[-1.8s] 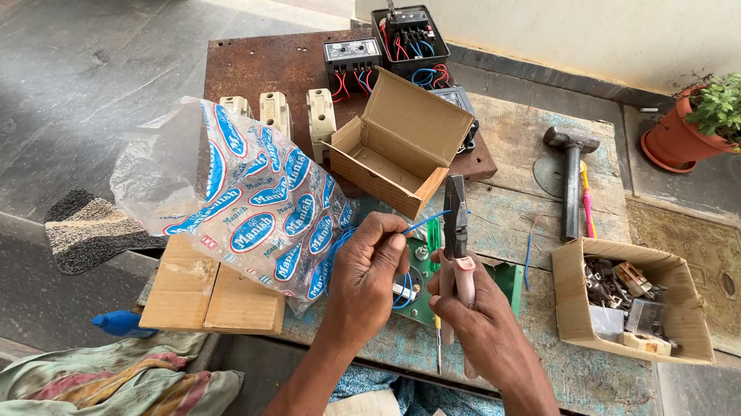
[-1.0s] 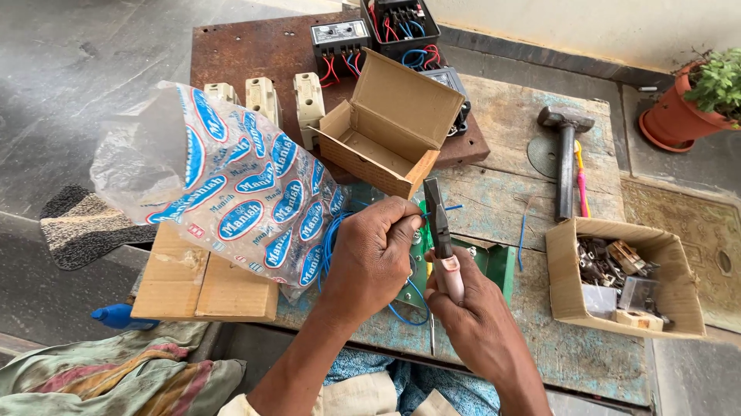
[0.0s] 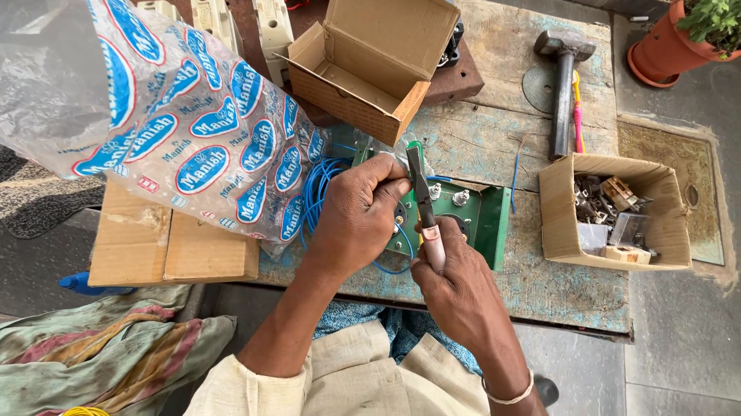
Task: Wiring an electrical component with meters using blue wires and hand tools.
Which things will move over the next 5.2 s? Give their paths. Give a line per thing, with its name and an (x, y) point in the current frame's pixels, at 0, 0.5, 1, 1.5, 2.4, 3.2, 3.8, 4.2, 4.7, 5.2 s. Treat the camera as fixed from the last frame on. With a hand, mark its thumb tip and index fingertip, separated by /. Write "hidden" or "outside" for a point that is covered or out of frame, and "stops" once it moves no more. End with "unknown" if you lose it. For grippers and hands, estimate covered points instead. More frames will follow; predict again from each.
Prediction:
pliers with pink handles: (428, 226) (425, 229) (426, 229) (438, 230) (432, 237) (430, 239) (432, 238) (429, 239) (446, 259) (458, 263)
left hand: (406, 182)/(409, 184) (399, 196)/(404, 186) (406, 183)/(407, 182) (413, 186)/(422, 197) (404, 195)/(407, 193) (406, 194)/(416, 209) (409, 195)/(410, 191) (407, 194)/(410, 194) (426, 205)/(435, 221) (425, 202)/(432, 217)
right hand: (419, 263)/(423, 230) (413, 267)/(414, 237) (415, 270)/(418, 243) (427, 263)/(431, 225) (420, 278)/(420, 254) (424, 279)/(426, 238) (419, 281)/(418, 247) (413, 254)/(416, 227) (423, 183)/(423, 197) (446, 177)/(438, 205)

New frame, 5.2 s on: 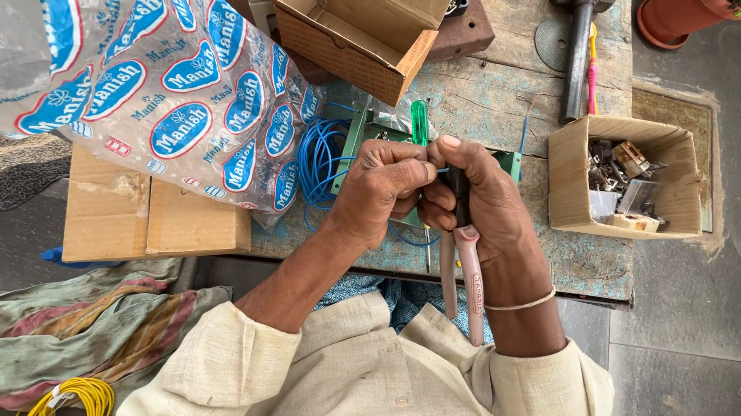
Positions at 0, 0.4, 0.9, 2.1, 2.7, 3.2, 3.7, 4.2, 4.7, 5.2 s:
pliers with pink handles: (462, 233) (513, 204) (520, 206) (504, 148) stops
coil of blue wire: (321, 159) (313, 161) (313, 158) (309, 162) (308, 161) (312, 161) (311, 158) (314, 152) (307, 151) (306, 153)
left hand: (428, 169)/(435, 185) (384, 170)/(386, 192) (423, 163)/(422, 185) (422, 178)/(429, 168) (422, 177)/(425, 170) (422, 173)/(424, 168) (418, 174)/(418, 170) (413, 162)/(413, 161) (404, 159)/(405, 159) (407, 163)/(407, 163)
right hand: (451, 140)/(442, 171) (549, 118)/(543, 150) (525, 117)/(532, 131) (467, 166)/(467, 202) (440, 175)/(451, 172) (421, 193)/(459, 157) (469, 170)/(444, 175) (466, 166)/(448, 169) (467, 170)/(443, 176) (467, 174)/(433, 199)

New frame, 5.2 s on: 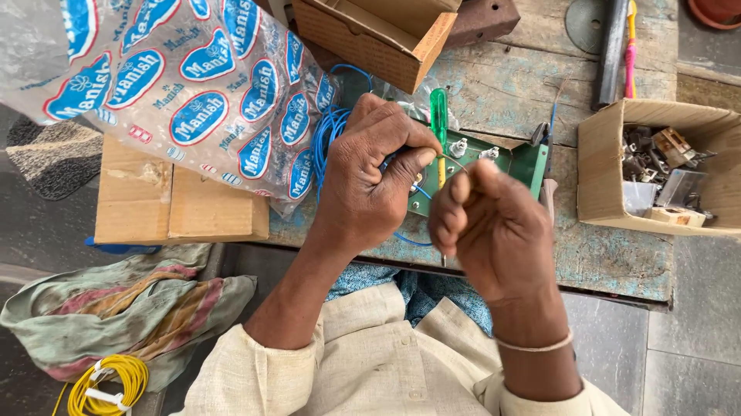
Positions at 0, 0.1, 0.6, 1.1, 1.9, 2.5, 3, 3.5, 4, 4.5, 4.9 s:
left hand: (433, 152)/(433, 152) (430, 149)/(429, 150) (430, 150)/(432, 148) (430, 152)/(430, 155) (427, 151)/(426, 153) (425, 158)/(426, 161) (428, 162)/(430, 163) (440, 164)/(436, 167) (445, 167)/(444, 169) stops
right hand: (498, 164)/(460, 190) (470, 176)/(465, 169) (493, 169)/(470, 172) (493, 158)/(458, 186) (451, 169)/(483, 158) (456, 170)/(478, 158) (493, 159)/(475, 177) (484, 165)/(452, 186) (491, 164)/(475, 188) (466, 173)/(457, 188) (453, 174)/(476, 153)

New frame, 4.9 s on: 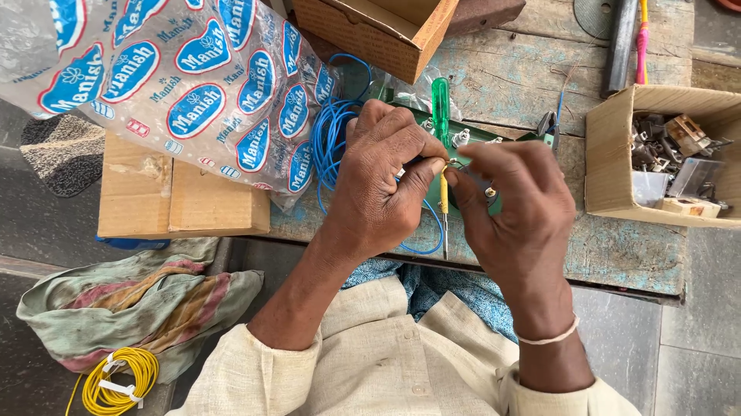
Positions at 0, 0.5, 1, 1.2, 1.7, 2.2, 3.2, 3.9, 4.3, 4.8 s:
left hand: (444, 164)/(442, 163) (454, 159)/(454, 156) (457, 162)/(458, 153) (444, 155)/(447, 157) (456, 155)/(453, 156) (463, 158)/(467, 156) (453, 164)/(459, 163) (448, 167)/(457, 166) (449, 171)/(455, 167) (442, 181)/(446, 173)
right hand: (455, 167)/(479, 145) (494, 152)/(469, 157) (485, 168)/(466, 173) (490, 155)/(480, 141) (518, 146)/(500, 148) (495, 160)/(475, 168) (479, 172)/(470, 176) (488, 165)/(460, 191) (476, 176)/(461, 192) (458, 188)/(450, 189)

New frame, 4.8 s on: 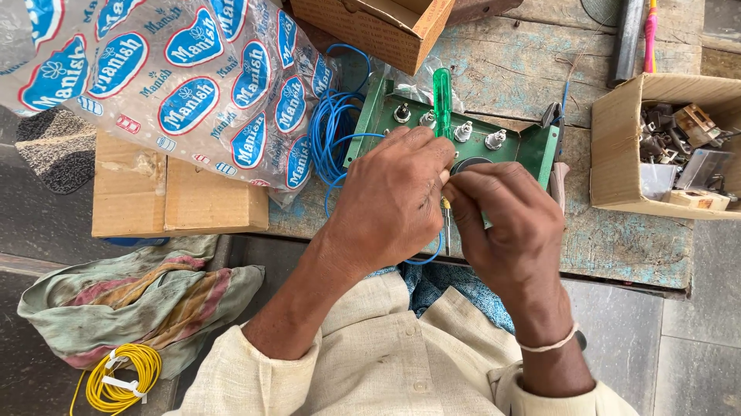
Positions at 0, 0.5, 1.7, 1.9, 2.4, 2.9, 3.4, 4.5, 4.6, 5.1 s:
left hand: (441, 177)/(445, 169) (441, 177)/(449, 171) (448, 197)/(466, 167) (449, 202)/(449, 206) (453, 196)/(460, 177) (452, 174)/(451, 194) (439, 184)/(457, 158) (445, 166)/(447, 188) (446, 168)/(444, 190) (425, 201)/(421, 216)
right hand: (458, 183)/(450, 184) (476, 174)/(453, 193) (462, 192)/(468, 184) (459, 197)/(463, 184) (468, 189)/(465, 186) (463, 188)/(469, 180) (465, 185)/(470, 177) (477, 177)/(466, 174) (468, 179)/(463, 179) (434, 213)/(440, 208)

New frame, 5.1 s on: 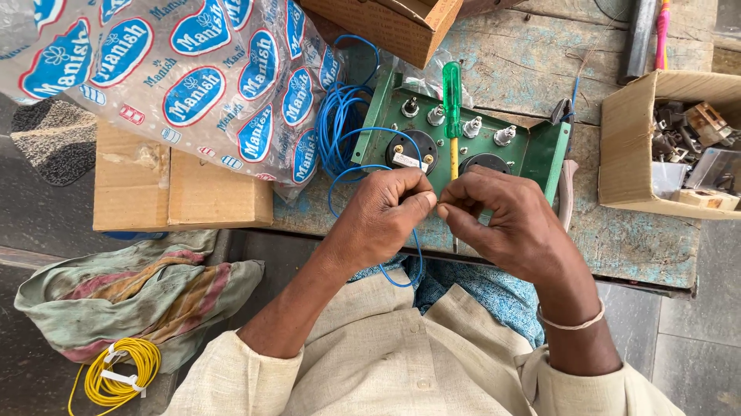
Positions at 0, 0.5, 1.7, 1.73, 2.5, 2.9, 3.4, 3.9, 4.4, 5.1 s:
coil of blue wire: (342, 129) (339, 130) (336, 128) (337, 128) (342, 124) (357, 116) (352, 108) (359, 120) (361, 122) (365, 125)
green-handled tester screwdriver: (454, 147) (454, 147) (454, 147) (454, 147) (477, 134) (597, 113) (606, 117) stops
green metal panel with meters: (462, 150) (462, 150) (462, 150) (462, 150) (462, 150) (462, 150) (466, 155) (471, 150) (514, 117) (488, 144)
left hand: (433, 198)/(428, 213) (417, 164)/(413, 165) (410, 163)/(402, 163) (411, 163)/(403, 163) (406, 165)/(397, 163) (409, 153)/(400, 153) (386, 145)/(374, 147) (353, 135)/(345, 139) (359, 138)/(350, 148) (359, 144)/(354, 152)
right hand: (442, 210)/(448, 205) (446, 170)/(446, 156) (493, 139)/(479, 129) (508, 137)/(494, 126) (470, 146)/(483, 149) (578, 119)/(590, 121) (452, 208)/(490, 152) (485, 213)/(467, 160) (552, 149)/(520, 117) (517, 194)/(496, 160)

